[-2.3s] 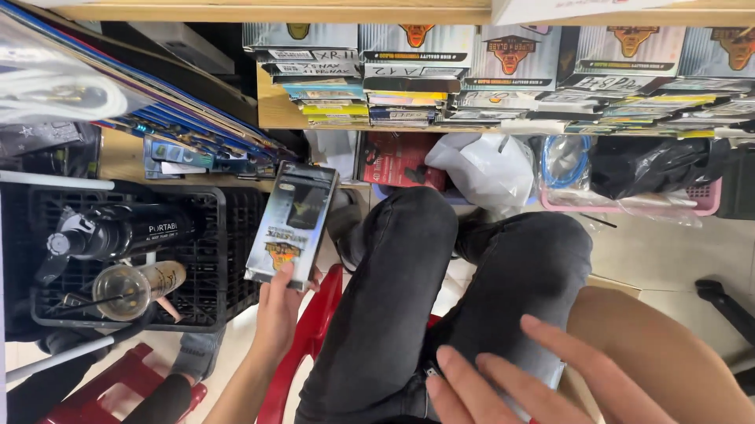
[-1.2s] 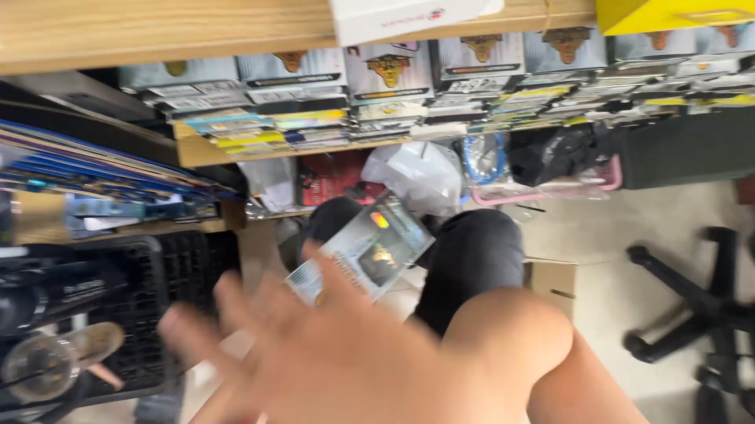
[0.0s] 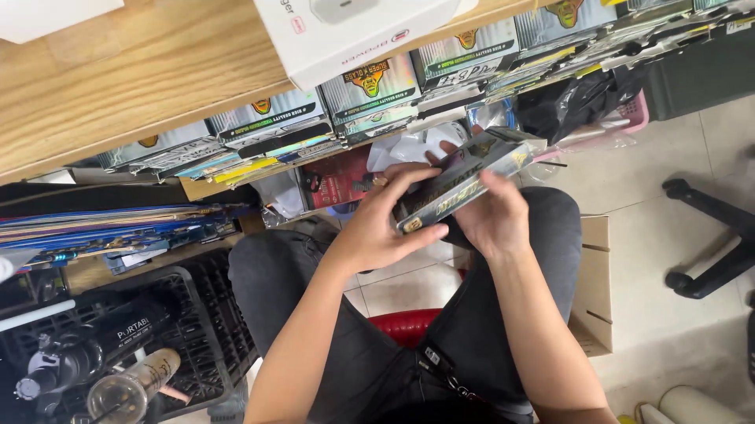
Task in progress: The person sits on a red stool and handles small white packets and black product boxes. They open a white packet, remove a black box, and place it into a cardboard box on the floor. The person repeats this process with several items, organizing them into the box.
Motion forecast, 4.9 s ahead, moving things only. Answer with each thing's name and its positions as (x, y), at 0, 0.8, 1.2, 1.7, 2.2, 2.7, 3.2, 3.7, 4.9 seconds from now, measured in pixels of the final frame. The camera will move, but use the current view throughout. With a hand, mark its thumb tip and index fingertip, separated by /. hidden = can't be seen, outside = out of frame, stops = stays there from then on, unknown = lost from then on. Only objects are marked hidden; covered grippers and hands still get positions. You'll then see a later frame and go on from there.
holographic screen protector box: (462, 179) (435, 206) (372, 235) (293, 252) (402, 272) (370, 211) (368, 190) (351, 183) (351, 183)
stack of white packets: hidden hidden hidden (451, 178) (467, 186) (471, 188) (468, 187) (425, 230) (422, 206)
single white paper sleeve: hidden hidden hidden hidden hidden hidden hidden (429, 229) (505, 185)
left hand: (444, 234)/(439, 173) (457, 261)/(437, 227) (393, 289)/(343, 238) (260, 297)/(246, 209) (420, 212)/(387, 212) (370, 161)/(339, 169) (346, 158)/(317, 169) (422, 192)/(454, 218) (418, 203)/(387, 165)
right hand: (481, 168)/(463, 137) (485, 152)/(439, 159) (454, 167)/(433, 158) (499, 161)/(493, 142) (508, 158)/(497, 138) (508, 154)/(495, 135) (510, 155)/(500, 133) (456, 189)/(450, 163) (526, 135)/(533, 122)

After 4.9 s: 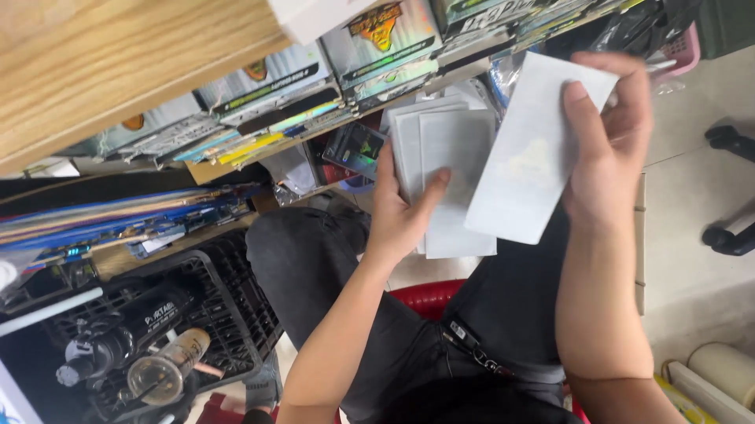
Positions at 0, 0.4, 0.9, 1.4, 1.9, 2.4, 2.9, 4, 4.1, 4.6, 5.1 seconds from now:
stack of white packets: (444, 177) (433, 180) (429, 175) (423, 172) (429, 171) (424, 176) (432, 183) (434, 184) (436, 185) (442, 193) (440, 193)
single white paper sleeve: (539, 147) (499, 142) (463, 180) (461, 181) (466, 180) (449, 174) (448, 182) (443, 183) (446, 185) (455, 190) (452, 190)
black screen protector with gold logo: hidden hidden hidden hidden (519, 90) (525, 102) (486, 113) (478, 112) (480, 115) (488, 128) (486, 123)
left hand: (439, 173)/(402, 132) (423, 177)/(435, 141) (447, 183)/(461, 180) (455, 187)/(461, 176) (449, 186)/(458, 183) (433, 175)/(448, 163) (430, 178)/(441, 161) (421, 165)/(438, 149) (424, 166)/(442, 154) (436, 172)/(457, 163) (433, 171)/(451, 162)
right hand: (565, 86)/(575, 70) (525, 89)/(533, 73) (509, 100)/(488, 116) (497, 118)/(493, 122) (542, 81)/(531, 71) (570, 70)/(554, 47) (509, 110)/(517, 48) (465, 198)/(434, 159) (470, 197)/(439, 165) (512, 115)/(513, 60) (495, 142)/(478, 105)

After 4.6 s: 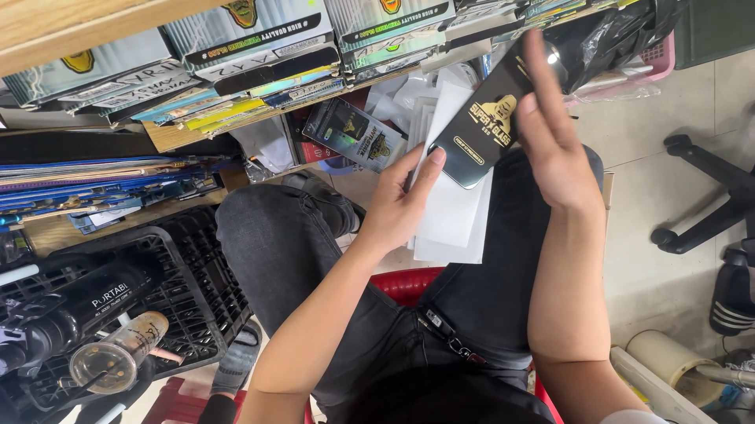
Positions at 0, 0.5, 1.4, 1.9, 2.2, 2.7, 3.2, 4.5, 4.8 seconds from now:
stack of white packets: (439, 179) (437, 178) (437, 179) (434, 174) (435, 173) (438, 179) (438, 179) (439, 170) (444, 164)
single white paper sleeve: (453, 177) (450, 176) (448, 177) (439, 171) (442, 172) (448, 176) (451, 178) (460, 216) (457, 215)
black screen protector with gold logo: (494, 113) (492, 108) (490, 110) (477, 105) (481, 104) (486, 112) (490, 117) (535, 88) (523, 99)
left hand: (438, 156)/(455, 148) (434, 155)/(449, 147) (443, 150)/(456, 142) (424, 139)/(438, 129) (429, 141)/(441, 126) (431, 150)/(449, 143) (434, 154)/(452, 147) (459, 174)/(466, 168) (455, 168)/(463, 162)
right hand: (522, 101)/(529, 42) (501, 128)/(485, 87) (528, 113)/(503, 78) (468, 188)/(436, 151) (484, 154)/(449, 146) (480, 152)/(468, 94) (523, 100)/(545, 45) (552, 88)/(549, 69) (536, 103)/(530, 83)

